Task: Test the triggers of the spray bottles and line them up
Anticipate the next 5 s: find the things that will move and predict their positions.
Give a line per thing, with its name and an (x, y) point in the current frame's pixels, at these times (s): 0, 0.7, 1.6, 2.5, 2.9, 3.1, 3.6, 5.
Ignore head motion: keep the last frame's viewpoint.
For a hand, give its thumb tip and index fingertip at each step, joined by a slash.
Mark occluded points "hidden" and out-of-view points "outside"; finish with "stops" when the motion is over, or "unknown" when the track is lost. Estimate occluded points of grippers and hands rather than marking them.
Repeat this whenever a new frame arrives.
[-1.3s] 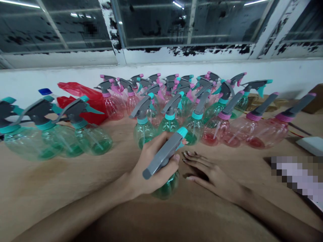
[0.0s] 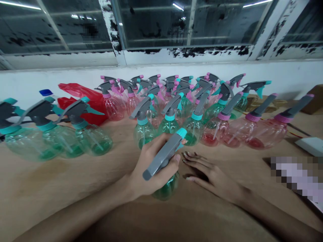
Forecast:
green spray bottle with grey and teal trigger: (166, 171) (165, 171) hidden (175, 180) (174, 185) (170, 186) (109, 160) (114, 133)
green spray bottle with grey and teal trigger: (144, 126) (144, 126) (144, 126) (144, 126) (144, 126) (144, 126) (144, 126) (143, 137)

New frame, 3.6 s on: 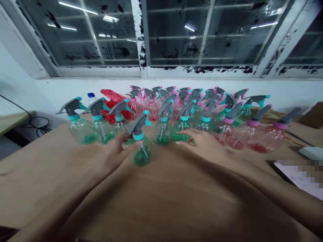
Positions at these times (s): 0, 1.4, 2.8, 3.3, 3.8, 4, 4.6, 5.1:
green spray bottle with grey and teal trigger: (140, 142) (142, 125) (145, 121) stops
green spray bottle with grey and teal trigger: (164, 124) (163, 130) (194, 156) (188, 154) (185, 151) (184, 150) (179, 145) (181, 144)
left hand: (141, 142)/(138, 136) (142, 126)/(140, 119) (212, 154)/(212, 136) (204, 146)/(208, 129) (198, 140)/(200, 131) (196, 139)/(198, 133) (186, 136)/(192, 134) (188, 136)/(192, 138)
right hand: (179, 143)/(178, 135) (158, 136)/(167, 125) (186, 179)/(184, 147) (177, 176)/(177, 145) (200, 160)/(197, 147) (204, 166)/(201, 153) (205, 176)/(197, 150) unknown

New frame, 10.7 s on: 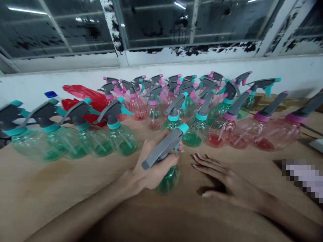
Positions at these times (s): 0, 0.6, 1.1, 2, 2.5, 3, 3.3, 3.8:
left hand: (174, 154)/(181, 150) (177, 151)/(185, 141) (176, 151)/(181, 150) (176, 154)/(181, 153) (173, 155)/(188, 152) (174, 154)/(186, 142) (175, 153)/(182, 151) (175, 153)/(175, 160)

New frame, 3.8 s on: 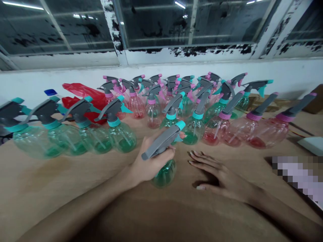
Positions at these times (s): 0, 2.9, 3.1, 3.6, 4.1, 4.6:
green spray bottle with grey and teal trigger: (164, 158) (162, 161) (164, 158) (163, 156) (153, 149) (148, 144)
left hand: (172, 149)/(172, 155) (169, 149)/(175, 149) (169, 147)/(177, 143) (175, 143)/(177, 136) (167, 136)/(164, 127) (144, 150)/(136, 123)

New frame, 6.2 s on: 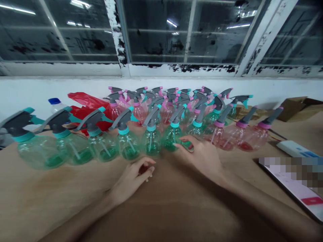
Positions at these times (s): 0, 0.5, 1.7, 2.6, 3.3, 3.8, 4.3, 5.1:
green spray bottle with grey and teal trigger: (174, 130) (174, 130) (179, 143) (181, 182) (171, 171) (172, 170) (172, 169) (177, 162)
left hand: (154, 167)/(155, 165) (162, 161)/(162, 149) (165, 167)/(166, 165) (196, 169)/(197, 152) (178, 157)/(182, 155) unknown
right hand: (177, 145)/(181, 140) (169, 136)/(179, 123) (176, 156)/(182, 138) (169, 214)/(175, 172) (205, 186)/(199, 159) (199, 176)/(196, 160) (197, 170)/(197, 166) (199, 169)/(197, 166)

